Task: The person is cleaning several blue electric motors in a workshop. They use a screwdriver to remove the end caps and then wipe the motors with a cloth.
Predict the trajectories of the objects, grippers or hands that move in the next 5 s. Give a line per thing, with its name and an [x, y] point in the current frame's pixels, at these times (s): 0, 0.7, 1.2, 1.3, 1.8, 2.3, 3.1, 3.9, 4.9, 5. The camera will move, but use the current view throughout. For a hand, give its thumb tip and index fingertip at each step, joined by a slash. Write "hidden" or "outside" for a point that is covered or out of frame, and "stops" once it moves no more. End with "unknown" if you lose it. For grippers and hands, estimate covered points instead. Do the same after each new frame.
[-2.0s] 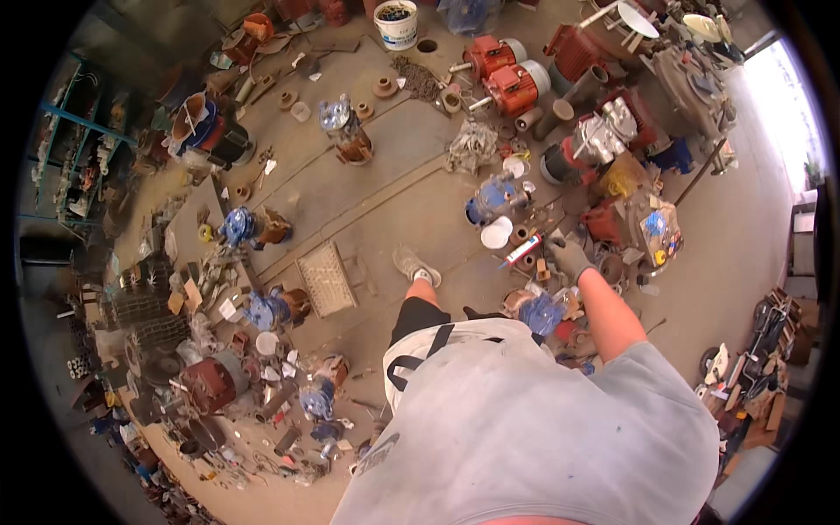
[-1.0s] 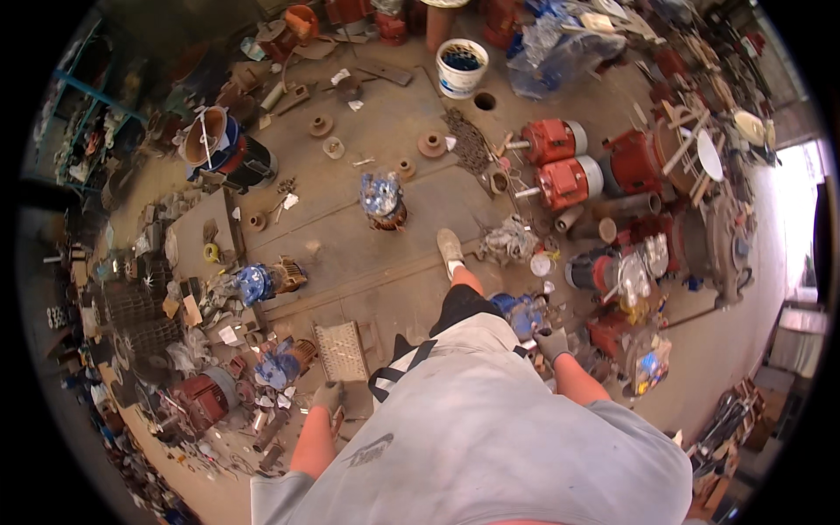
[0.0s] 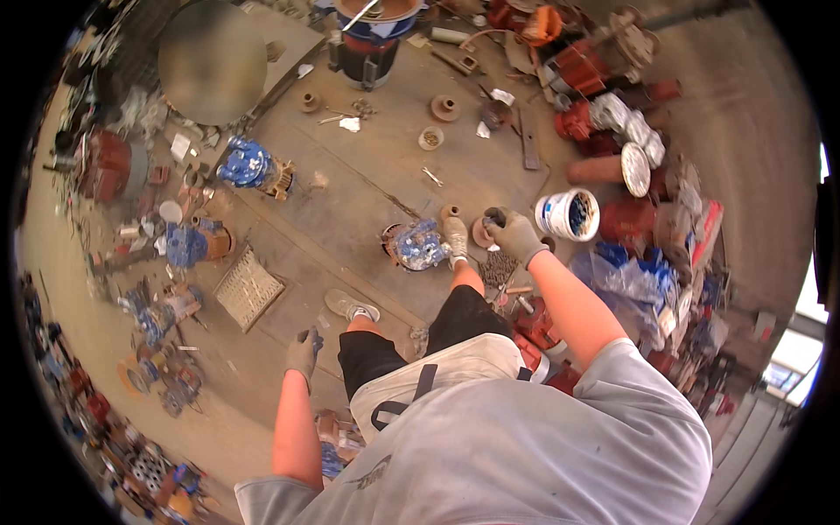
blue motor pump with silver head: [415, 245] [411, 243] [384, 267] [375, 277] [344, 271] [341, 290] [348, 279] stops
woven folding stool: [248, 289] [248, 289] [248, 289] [248, 289] [248, 289] [248, 289] [248, 296] [313, 187] [498, 160] [498, 165]
left hand: [312, 326]/[315, 328] [453, 247]/[453, 243] [415, 281]/[419, 277] [397, 295]/[400, 290] [330, 313]/[334, 313] [327, 333]/[334, 326] [267, 295]/[278, 287] [314, 230]/[321, 226] [226, 174]/[217, 196] [225, 173]/[217, 195]
right hand: [487, 225]/[490, 212] [448, 239]/[440, 229] [400, 275]/[401, 257] [381, 285]/[388, 275] [318, 306]/[324, 300] [330, 302]/[338, 291] [327, 254]/[338, 247] [370, 191]/[379, 185] [492, 178]/[488, 186] [490, 177]/[489, 186]

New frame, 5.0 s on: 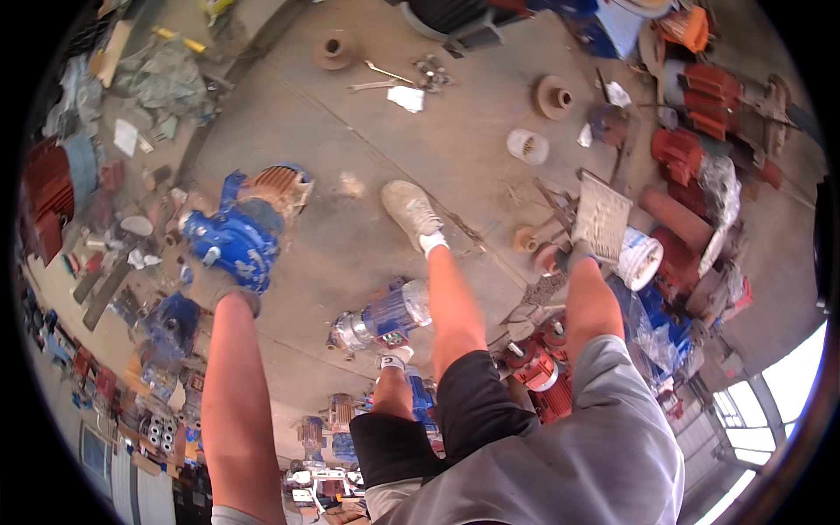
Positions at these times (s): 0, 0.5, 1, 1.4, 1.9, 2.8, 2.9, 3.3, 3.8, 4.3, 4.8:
woven folding stool: [600, 218] [573, 247] [573, 247] [573, 247] [573, 247] [573, 247] [573, 247] hidden hidden hidden hidden
rusty motor pump with chipped blue head: [247, 230] [238, 234] [290, 225] [329, 215] [325, 192] [336, 240] [335, 249] [317, 248] stops
rusty motor pump with blue head: [172, 325] [172, 325] [172, 325] [172, 325] [172, 325] [172, 325] [172, 325] [172, 325] [172, 325] [173, 302] [189, 305]
left hand: [192, 244]/[189, 267] [178, 254]/[191, 275] [252, 249]/[221, 245] [353, 256]/[343, 219] [371, 219]/[381, 198] [299, 304]/[314, 294] [302, 316]/[319, 308] [258, 304]/[279, 299] [230, 331]/[231, 322] [145, 330]/[154, 327] [156, 327]/[162, 328]
right hand: [585, 230]/[576, 231] [236, 190]/[248, 141] [268, 232]/[275, 216] [388, 258]/[391, 245] [396, 230]/[396, 231] [360, 319]/[352, 301] [340, 287]/[332, 264] [285, 254]/[296, 238] [277, 253]/[288, 236] [218, 235]/[223, 213] [148, 323]/[154, 304]

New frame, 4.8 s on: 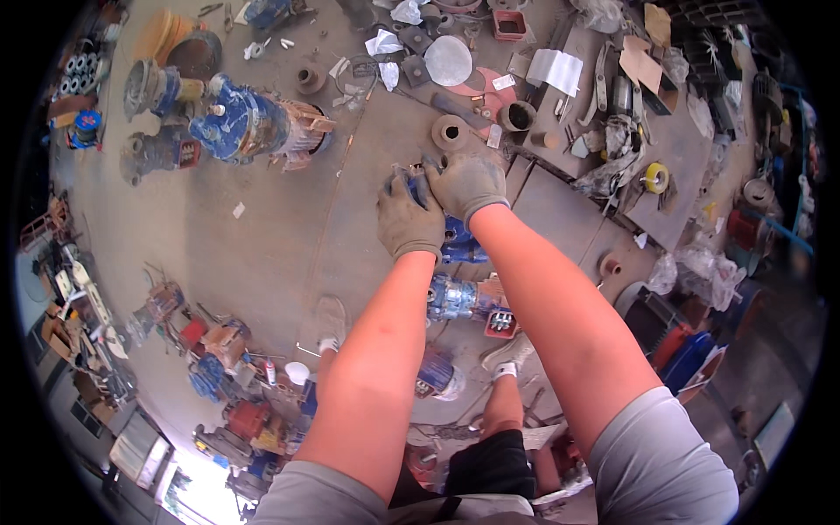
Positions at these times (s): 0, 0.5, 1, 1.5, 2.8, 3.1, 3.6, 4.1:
rusty motor pump with blue head: [442, 217] [443, 203] [468, 211] [484, 203] [382, 226] [387, 216] stops
rusty motor pump with blue head: [256, 127] [256, 127] [256, 127] [256, 127] [256, 127] [252, 139] [274, 129] [275, 124]
left hand: [427, 179]/[403, 172] [440, 190]/[418, 178] [510, 274]/[507, 271] [496, 243]/[502, 240] [336, 246]/[351, 246] [321, 244]/[336, 240] [305, 230]/[335, 227] [253, 205]/[275, 203]
right hand: [431, 162]/[451, 169] [445, 167]/[467, 170] [467, 162]/[482, 163] [499, 191]/[509, 186] [297, 241]/[300, 224] [225, 147]/[212, 145] [240, 132]/[237, 131] [240, 129]/[238, 122]

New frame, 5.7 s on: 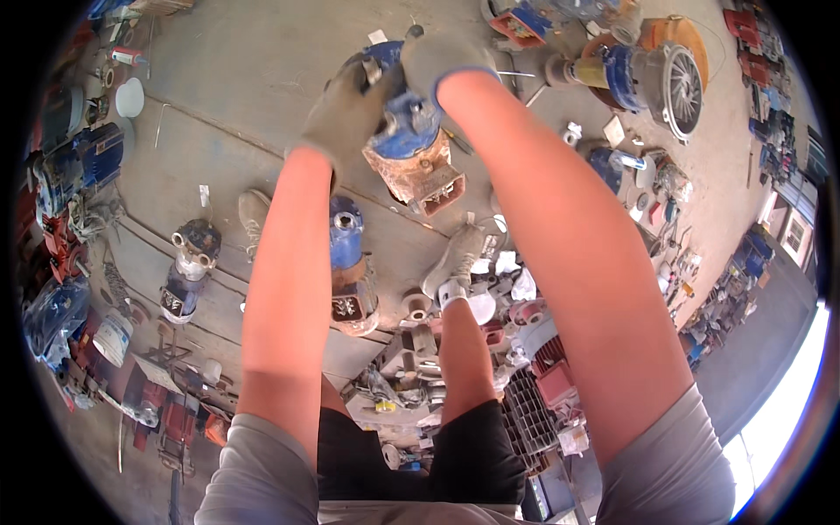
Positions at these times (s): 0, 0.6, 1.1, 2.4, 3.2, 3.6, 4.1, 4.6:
rusty motor pump with blue head: [404, 134] [349, 111] [333, 93] stops
metal hex key: [160, 123] [160, 123] [160, 123] [160, 123] [171, 133] [116, 185] [61, 267] hidden
left hand: [389, 76]/[378, 73] [291, 33]/[292, 47] [292, 43]/[286, 52] [42, 175]/[48, 176] unknown
right hand: [416, 64]/[423, 54] [307, 16]/[320, 17] [285, 20]/[307, 5] [329, 11]/outside [200, 117]/[203, 114] [137, 238]/[134, 220] unknown

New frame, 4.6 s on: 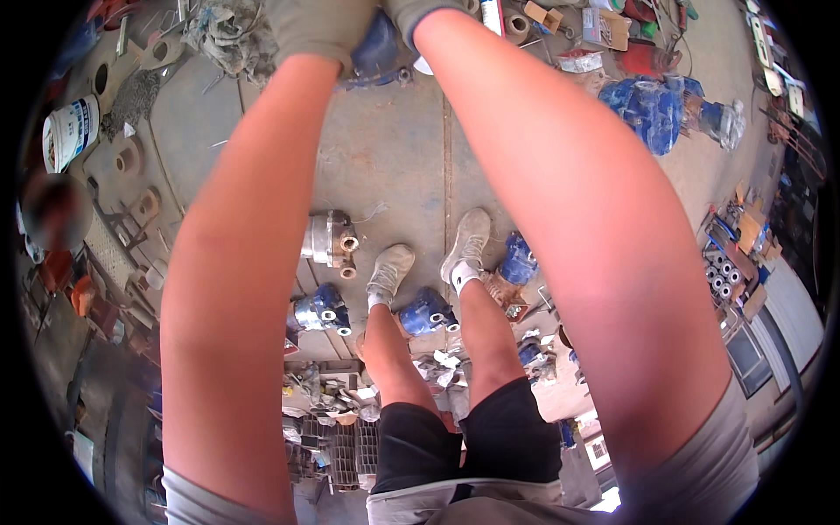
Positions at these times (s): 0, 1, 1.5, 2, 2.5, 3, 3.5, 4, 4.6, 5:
blue motor pump with grey end cap: [374, 50] [417, 164] [421, 139] stops
rusty motor pump with blue head and cap: [643, 109] [643, 109] [643, 109] [635, 96] [625, 91] [630, 97] [622, 96] [627, 135] [624, 165] [599, 163]
left hand: outside [378, 254]/[407, 234] [391, 210]/[406, 200] [644, 63]/[628, 74] [631, 58]/[611, 80] [626, 64]/[605, 78] [614, 56]/[594, 66] [629, 137]/[610, 129] [642, 213]/[624, 216] [645, 202]/[633, 195]
right hand: outside [484, 227]/[462, 227] [597, 199]/[595, 192] [674, 83]/[664, 86] [660, 83]/[657, 90] [665, 85]/[661, 87] [663, 88]/[660, 89] [666, 149]/[660, 140] [658, 203]/[646, 198] [637, 190]/[631, 191]

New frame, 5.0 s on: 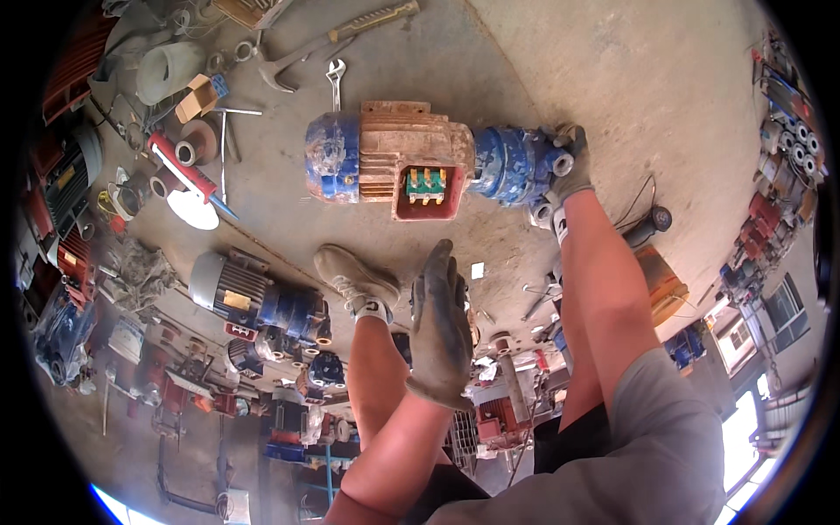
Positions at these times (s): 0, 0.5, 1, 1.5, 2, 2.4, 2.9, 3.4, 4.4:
dark motor pump with grey head: hidden hidden [597, 318] [593, 315] [569, 315] [566, 313] [601, 309] [618, 243] [601, 186]
left hand: [439, 277]/[445, 245] [379, 271]/[394, 242] unknown
right hand: [574, 123]/[558, 136] [632, 195]/[634, 193] [611, 362]/[618, 367] [603, 355]/[605, 361] [564, 376]/[577, 369] [565, 369]/[571, 357] [614, 353]/[613, 348] [653, 265]/[649, 266] [632, 157]/[635, 161]

